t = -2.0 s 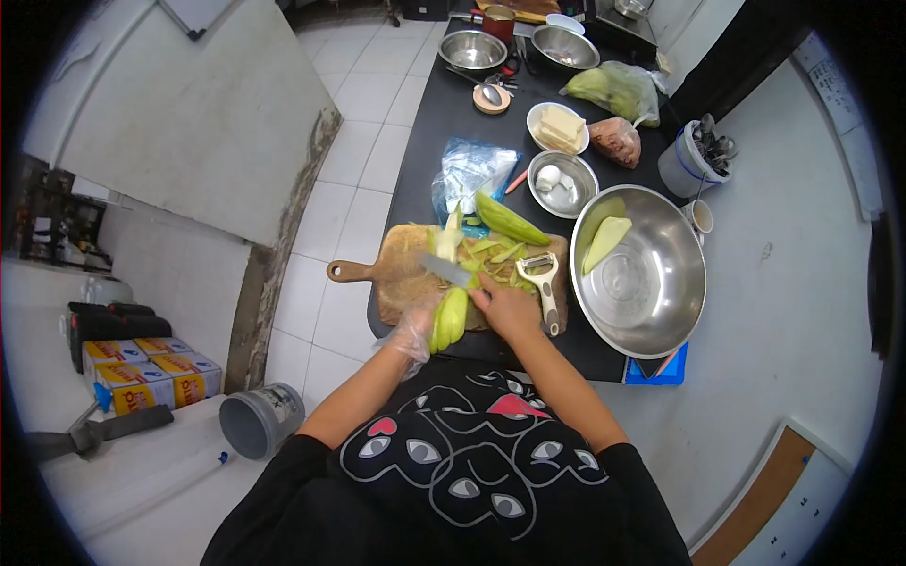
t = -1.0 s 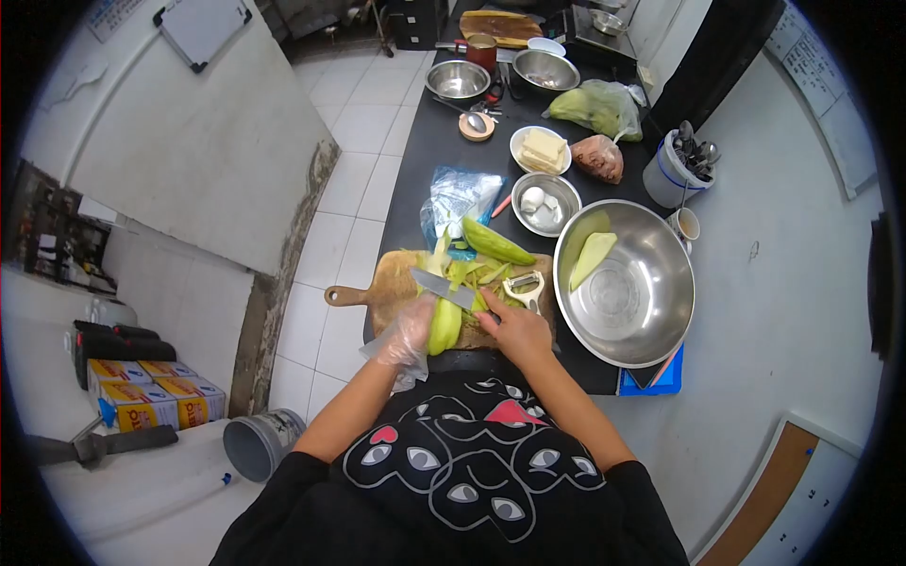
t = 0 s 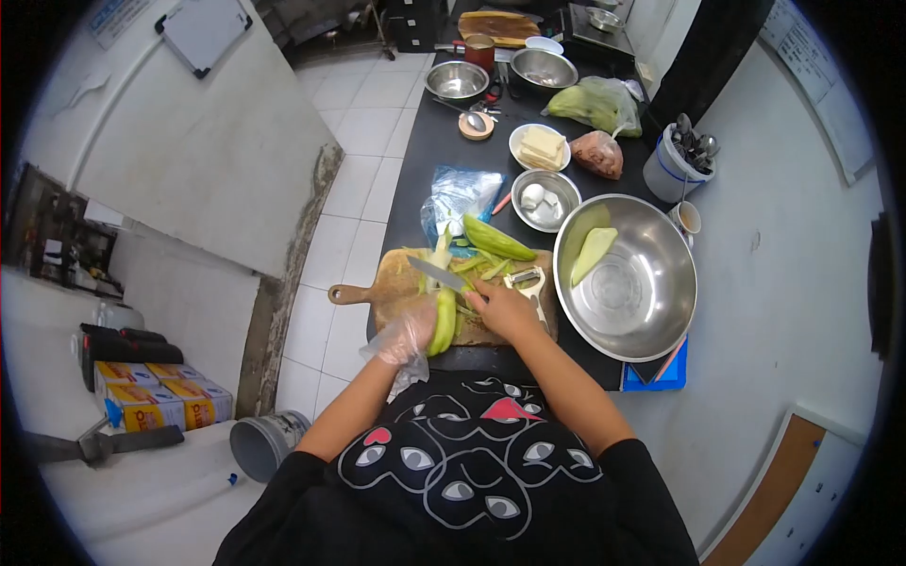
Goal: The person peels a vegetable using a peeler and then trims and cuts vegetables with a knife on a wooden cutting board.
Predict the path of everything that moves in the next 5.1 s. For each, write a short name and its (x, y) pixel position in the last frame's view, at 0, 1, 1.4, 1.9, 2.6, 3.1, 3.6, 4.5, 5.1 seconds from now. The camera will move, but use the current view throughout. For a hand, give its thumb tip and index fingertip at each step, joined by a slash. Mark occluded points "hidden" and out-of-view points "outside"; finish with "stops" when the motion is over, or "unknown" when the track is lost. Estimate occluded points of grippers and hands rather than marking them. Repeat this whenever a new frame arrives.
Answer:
kitchen knife: (450, 280) (472, 276) (457, 314) (452, 295) (453, 311) (450, 287) (443, 282) (462, 280) (461, 272)
peeled green vegetable piece: (443, 321) (454, 331) (426, 303) (436, 311) (426, 317) (419, 316) (435, 328) stops
left hand: (440, 308)/(440, 307) (444, 323)/(446, 320) (414, 282)/(429, 284) (427, 288)/(439, 298) (416, 291)/(439, 309) (414, 290)/(434, 298) (433, 300)/(449, 309) (433, 299)/(448, 300) (435, 308)/(446, 298)
right hand: (466, 296)/(475, 282) (482, 291)/(494, 279) (480, 334)/(486, 315) (470, 314)/(480, 294) (474, 331)/(482, 310) (472, 307)/(477, 294) (465, 303)/(472, 287) (481, 303)/(488, 286) (480, 290)/(484, 280)

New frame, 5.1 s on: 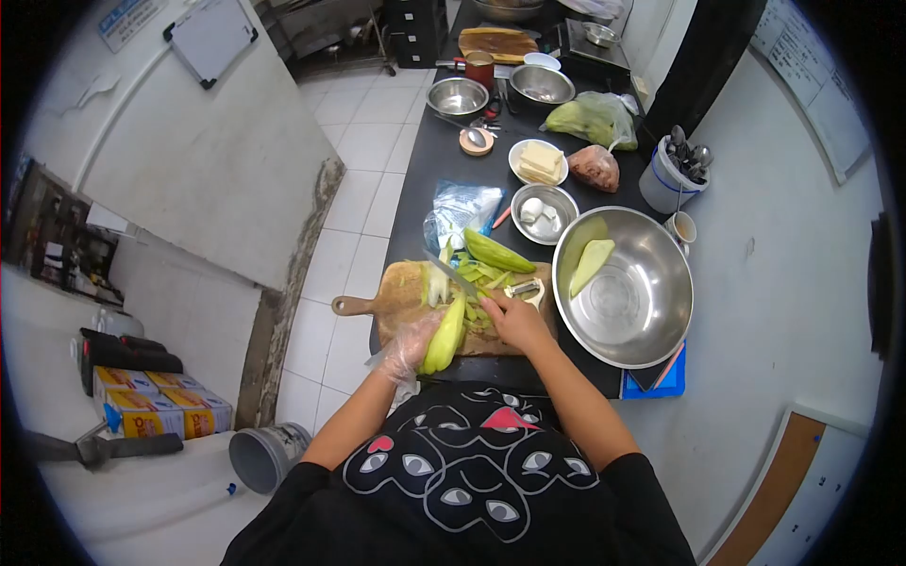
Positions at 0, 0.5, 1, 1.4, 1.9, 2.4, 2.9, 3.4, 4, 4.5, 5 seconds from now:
kitchen knife: (463, 283) (475, 277) (472, 258) (466, 292) (455, 297) (430, 295) (428, 290) (423, 286) (453, 287) stops
peeled green vegetable piece: (444, 337) (441, 304) (452, 283) (413, 248) (408, 244) (436, 261) (432, 258) (436, 251) (397, 227) (397, 230) (393, 235)
left hand: (438, 318)/(449, 309) (424, 297)/(443, 290) (416, 263)/(461, 258) (375, 237)/(425, 235) (367, 226)/(416, 229) (392, 239)/(443, 247) (391, 246)/(446, 249) (398, 231)/(454, 245) (358, 205)/(407, 208) (363, 206)/(413, 216) (356, 214)/(405, 221)
right hand: (482, 300)/(485, 291) (466, 317)/(474, 298) (465, 310)/(467, 280) (490, 320)/(493, 289) (478, 324)/(485, 285) (456, 324)/(464, 272) (455, 322)/(458, 271) (453, 322)/(459, 271) (486, 320)/(480, 284) stops

